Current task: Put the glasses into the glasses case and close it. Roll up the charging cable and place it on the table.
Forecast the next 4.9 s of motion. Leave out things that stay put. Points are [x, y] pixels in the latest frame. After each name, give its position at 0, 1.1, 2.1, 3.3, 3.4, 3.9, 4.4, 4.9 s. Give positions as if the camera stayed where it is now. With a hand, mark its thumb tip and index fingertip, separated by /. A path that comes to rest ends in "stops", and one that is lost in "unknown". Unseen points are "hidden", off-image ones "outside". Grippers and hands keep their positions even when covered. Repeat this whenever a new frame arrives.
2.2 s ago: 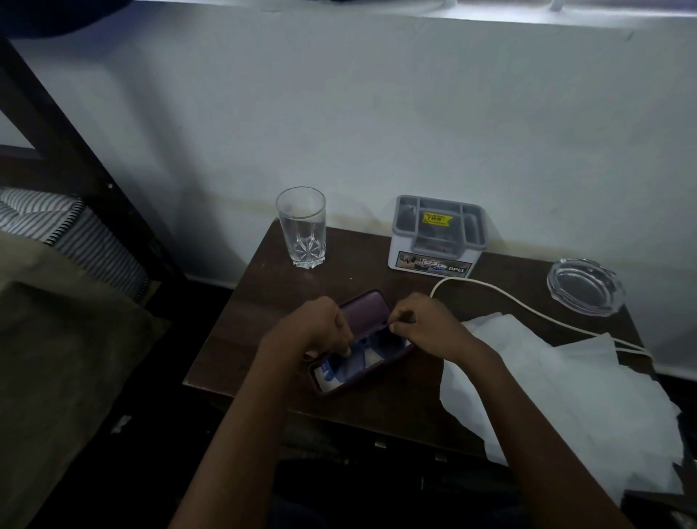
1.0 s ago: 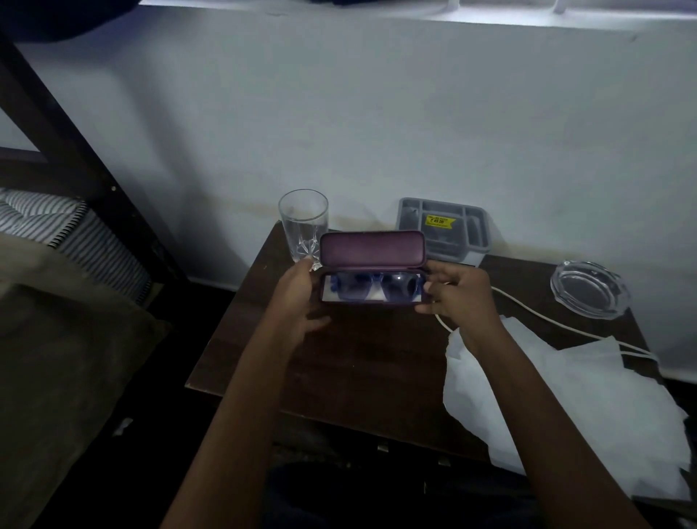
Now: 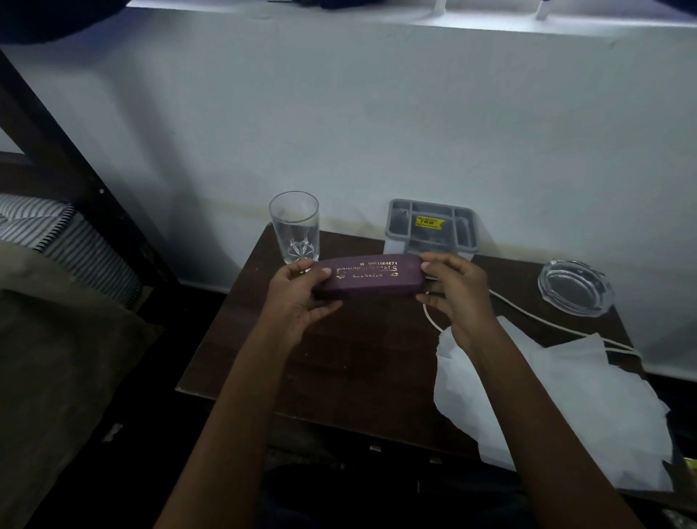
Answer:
purple glasses case: [368, 275] [351, 264] [379, 275] [435, 293] [429, 306] stops
white charging cable: [538, 320] [520, 310] [565, 253] outside outside hidden hidden hidden
left hand: [330, 272]/[319, 264] [316, 260]/[304, 250] [353, 266]/[340, 261] [408, 284]/[398, 258] [464, 282]/[472, 256] unknown
right hand: [425, 266]/[420, 255] [430, 265]/[424, 267] [534, 221]/[556, 215] outside outside unknown

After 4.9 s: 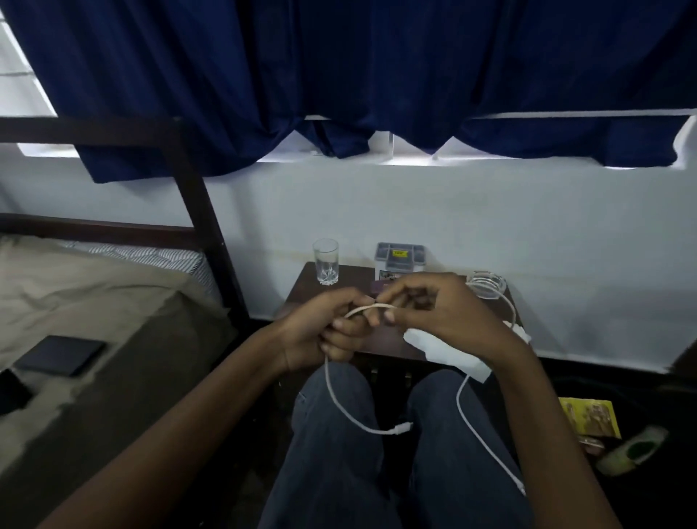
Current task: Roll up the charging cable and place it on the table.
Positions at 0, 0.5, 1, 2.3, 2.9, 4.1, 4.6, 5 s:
white charging cable: [379, 307] [430, 272] [435, 305] [396, 315] [375, 328] [371, 336] [378, 334] [355, 314]
left hand: [374, 302]/[378, 321] [343, 304]/[358, 318] [325, 356]/[336, 360] [368, 365]/[387, 354] [362, 327]/[388, 338] [350, 320]/[358, 337] [354, 321]/[360, 340] [332, 313]/[343, 323]
right hand: [382, 320]/[374, 305] [462, 281]/[458, 274] [470, 313]/[464, 313] [414, 301]/[415, 298] [410, 305]/[410, 305] [370, 342]/[357, 327] [399, 310]/[386, 319] [380, 335]/[370, 340]

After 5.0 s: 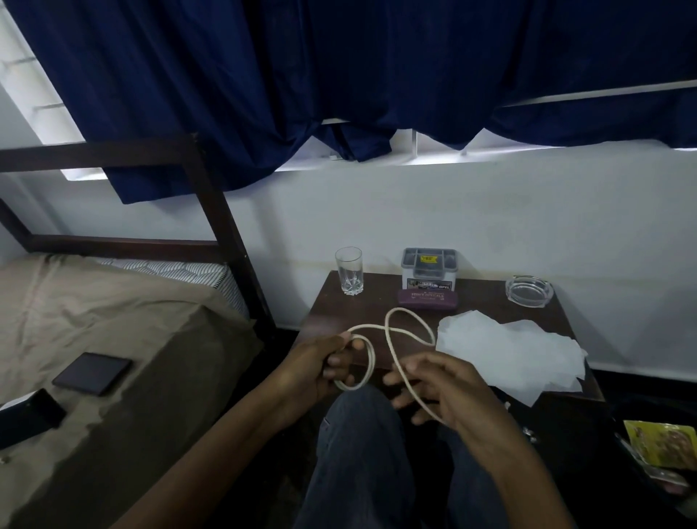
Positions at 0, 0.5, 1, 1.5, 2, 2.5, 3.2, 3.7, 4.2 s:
white charging cable: [376, 338] [328, 316] [279, 297] [285, 317] [374, 348] [373, 363] [302, 316] [351, 342] [387, 380]
left hand: [350, 335]/[361, 348] [302, 307]/[306, 308] [250, 287]/[259, 279] [259, 288]/[264, 286] [359, 355]/[379, 367] [366, 342]/[378, 358] [280, 296]/[294, 295] [356, 330]/[367, 344] [384, 357]/[384, 371]
right hand: [404, 363]/[392, 368] [472, 350]/[471, 372] [432, 389]/[421, 399] [381, 470]/[365, 469] [436, 323]/[429, 324] [470, 330]/[457, 329] [370, 402]/[378, 417] [380, 358]/[369, 380] [423, 345]/[416, 353]

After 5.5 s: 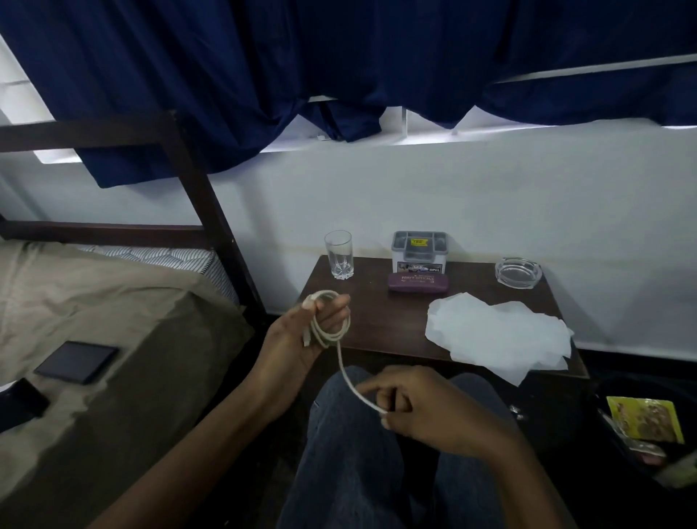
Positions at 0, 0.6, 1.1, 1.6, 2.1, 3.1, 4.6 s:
white charging cable: [330, 320] [372, 385] [379, 368] [368, 355] [365, 364] [361, 336] [351, 294]
left hand: [314, 299]/[339, 302] [370, 337]/[375, 367] [370, 336]/[393, 353] [356, 327]/[371, 350] [358, 338]/[348, 368] [349, 316]/[377, 346] [344, 300]/[365, 292]
right hand: [379, 414]/[348, 388] [378, 337]/[371, 336] [383, 343]/[369, 329] [377, 335]/[370, 319] [397, 347]/[394, 341] [372, 362]/[355, 351] [367, 364]/[360, 345]

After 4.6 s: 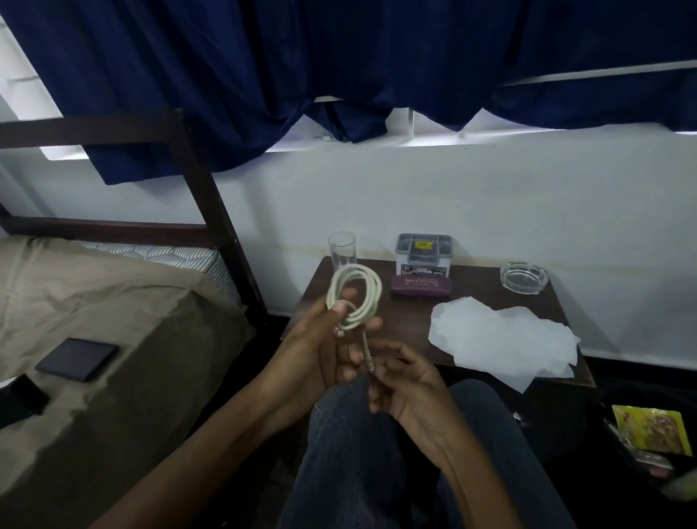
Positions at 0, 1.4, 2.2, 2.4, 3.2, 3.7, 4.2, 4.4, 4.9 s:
white charging cable: [355, 297] [350, 329] [336, 322] [347, 327] [374, 392] [370, 375] [351, 361] [361, 351] [394, 336]
left hand: [348, 303]/[369, 295] [342, 318]/[366, 319] [337, 319]/[359, 315] [345, 324]/[370, 328] [377, 339]/[399, 388] [370, 348]/[395, 356] [348, 341]/[348, 358] [354, 330]/[368, 345] [365, 313]/[391, 328]
right hand: [370, 368]/[363, 348] [346, 372]/[335, 380] [335, 375]/[320, 376] [337, 368]/[321, 369] [374, 340]/[372, 344] [379, 361]/[381, 332] [396, 354]/[402, 345] [389, 342]/[388, 337] [407, 333]/[407, 325]

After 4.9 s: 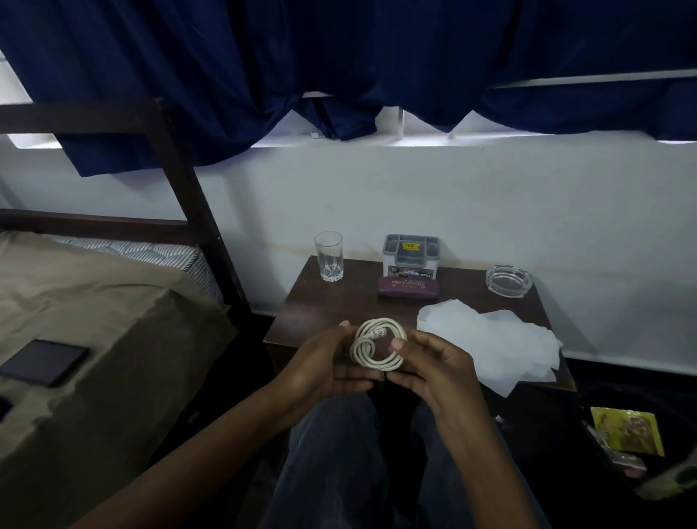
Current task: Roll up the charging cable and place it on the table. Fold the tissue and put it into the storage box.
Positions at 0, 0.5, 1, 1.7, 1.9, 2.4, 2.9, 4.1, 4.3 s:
white charging cable: [379, 344] [464, 275] [454, 277] stops
white tissue: hidden hidden hidden hidden [435, 324] [435, 324] [435, 324] [410, 313] [416, 318]
left hand: [350, 319]/[377, 335] [414, 296]/[421, 293] [433, 302]/[431, 276] [422, 306]/[424, 290] [422, 312]/[425, 302] [405, 323]/[407, 315] [411, 323]/[415, 316] [401, 299]/[407, 299] [407, 302]/[417, 306]
right hand: [392, 340]/[393, 332] [471, 282]/[474, 279] [459, 285]/[463, 283] [488, 285]/[483, 283] [449, 306]/[446, 315] [437, 336]/[442, 321] [474, 317]/[480, 310] [427, 304]/[424, 296] [427, 308]/[431, 297]

